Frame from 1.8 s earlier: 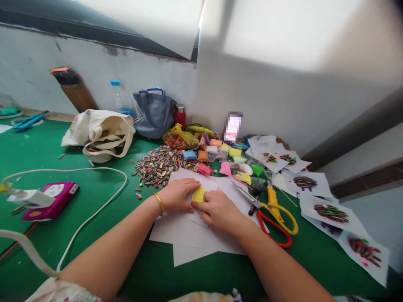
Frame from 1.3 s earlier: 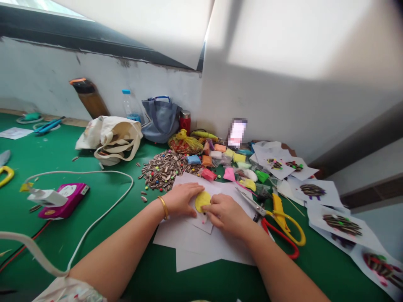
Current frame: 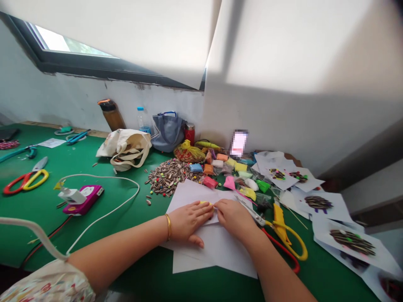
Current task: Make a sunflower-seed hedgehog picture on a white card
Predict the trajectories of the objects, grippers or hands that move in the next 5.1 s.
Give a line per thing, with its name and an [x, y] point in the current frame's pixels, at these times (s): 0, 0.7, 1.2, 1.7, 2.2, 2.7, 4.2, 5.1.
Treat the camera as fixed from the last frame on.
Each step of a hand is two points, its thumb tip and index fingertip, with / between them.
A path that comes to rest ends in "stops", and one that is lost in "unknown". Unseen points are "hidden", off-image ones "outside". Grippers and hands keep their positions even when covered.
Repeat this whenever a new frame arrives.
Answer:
left hand: [205, 247]/[216, 215] [203, 206]/[205, 199] [200, 230]/[205, 199] [200, 225]/[207, 214] [200, 225]/[207, 214] [197, 221]/[203, 208] [197, 223]/[205, 205] [197, 215]/[201, 201]
right hand: [219, 210]/[215, 209] [222, 211]/[219, 208] [220, 219]/[216, 198] [220, 216]/[213, 202] [214, 219]/[209, 212] [217, 213]/[212, 210] [219, 218]/[215, 200] [239, 197]/[236, 196]

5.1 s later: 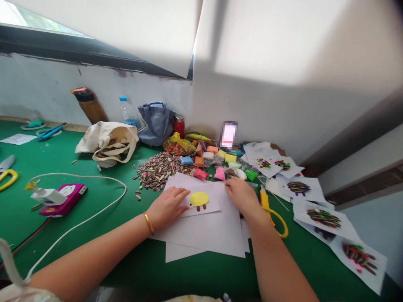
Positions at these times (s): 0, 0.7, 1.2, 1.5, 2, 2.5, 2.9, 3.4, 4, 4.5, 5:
white card with yellow clay hedgehog: [200, 200] [202, 198] [189, 182] [187, 185] stops
pink clay sculpting tool: hidden [232, 184] [233, 179] [206, 192] [204, 191] [205, 199] [203, 200] [200, 201] stops
left hand: [187, 207]/[192, 193] [189, 193]/[186, 193] [175, 184]/[177, 181] [179, 193]/[181, 189] [184, 202]/[187, 183] [182, 202]/[190, 197] stops
right hand: [228, 187]/[225, 186] [240, 188]/[237, 188] [238, 182]/[236, 184] [212, 196]/[205, 190] [200, 212]/[200, 188] [207, 201]/[202, 202] [207, 204]/[202, 206] [205, 206]/[202, 207] stops

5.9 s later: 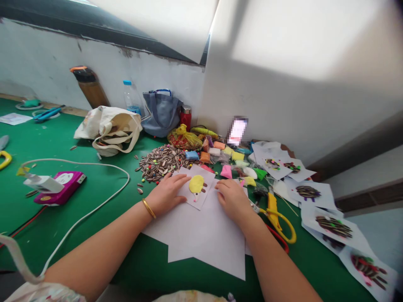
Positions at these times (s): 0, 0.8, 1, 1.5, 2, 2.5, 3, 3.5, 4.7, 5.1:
white card with yellow clay hedgehog: [197, 185] [201, 193] [205, 204] [203, 207] [201, 208] [202, 204] stops
handful of sunflower seeds: hidden hidden hidden hidden hidden hidden [167, 154] [159, 144] [173, 173] [175, 178]
large white paper sheet: [201, 225] [202, 224] [202, 224] [202, 224] [202, 224] [202, 224] [202, 224] [202, 224] [201, 218] [198, 216]
left hand: [185, 196]/[192, 178] [194, 214]/[197, 217] [180, 215]/[185, 220] [203, 253]/[214, 240] [214, 264]/[220, 231] [210, 210]/[206, 207] [176, 157]/[171, 154] [166, 140]/[164, 147] [177, 164]/[177, 166] [182, 167]/[182, 170]
right hand: [220, 192]/[215, 189] [223, 196]/[220, 196] [228, 193]/[222, 191] [220, 201]/[218, 190] [223, 197]/[220, 193] [223, 198]/[219, 191] [223, 197]/[219, 191] [223, 198]/[220, 191] [228, 189]/[227, 187] [184, 172]/[183, 169]

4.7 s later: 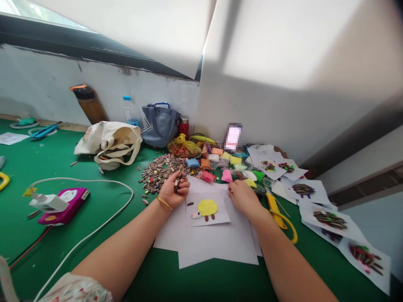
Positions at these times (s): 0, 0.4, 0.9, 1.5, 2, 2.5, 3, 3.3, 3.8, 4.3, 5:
single striped sunflower seed: [190, 204] [190, 204] [190, 204] [190, 204] [190, 204] [189, 203] [216, 187] [219, 189] [220, 192] [223, 190] [224, 190]
left hand: [181, 172]/[181, 175] [186, 175]/[187, 178] [185, 173]/[185, 177] [183, 172]/[183, 178] [178, 171]/[179, 174] [175, 170]/[178, 172] [176, 170]/[179, 174] [180, 170]/[181, 176] [186, 172]/[187, 178] [189, 171]/[189, 177] [201, 188]/[201, 190]
right hand: [231, 193]/[230, 191] [189, 180]/[188, 177] [185, 181]/[185, 178] [183, 179]/[180, 178] [191, 173]/[188, 176] [190, 204]/[190, 204] [217, 189]/[216, 191] [220, 191]/[219, 193] [220, 193]/[218, 195] [223, 191]/[222, 194] [224, 189]/[224, 190]

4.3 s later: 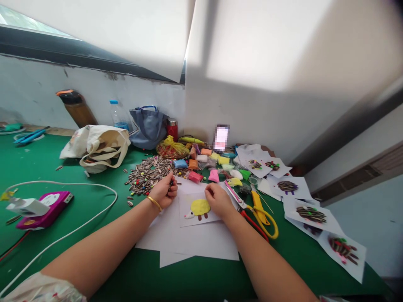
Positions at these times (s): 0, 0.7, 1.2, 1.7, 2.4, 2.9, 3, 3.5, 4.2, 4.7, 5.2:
single striped sunflower seed: [206, 190] [206, 189] [199, 197] [201, 196] [197, 199] [196, 201] [196, 201] [195, 205] stops
left hand: [174, 172]/[173, 178] [184, 189]/[185, 191] [187, 206]/[190, 206] [186, 203]/[189, 204] stops
right hand: [207, 191]/[207, 194] [206, 188]/[207, 190] [202, 196]/[203, 198] [203, 195]/[203, 197] [200, 197]/[199, 201] [200, 199]/[198, 201] [200, 199]/[198, 202] [200, 202]/[198, 204] [199, 204]/[198, 204] [198, 206]/[199, 205] [200, 201]/[198, 202]

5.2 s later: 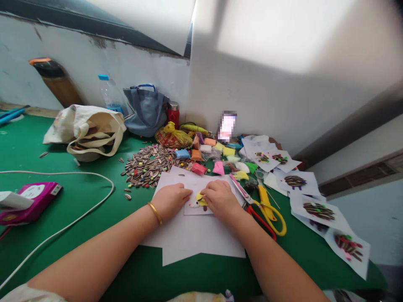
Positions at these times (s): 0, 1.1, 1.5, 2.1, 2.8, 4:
single striped sunflower seed: hidden [191, 198] [197, 195] [206, 195] [203, 196] [201, 197]
left hand: [189, 197]/[192, 195] [194, 184]/[196, 204] [199, 191]/[194, 197] [193, 184]/[192, 188] [193, 185]/[192, 188] [194, 201]/[197, 203]
right hand: [204, 196]/[202, 196] [196, 198]/[190, 195] [199, 196]/[199, 193] [207, 194]/[206, 197] stops

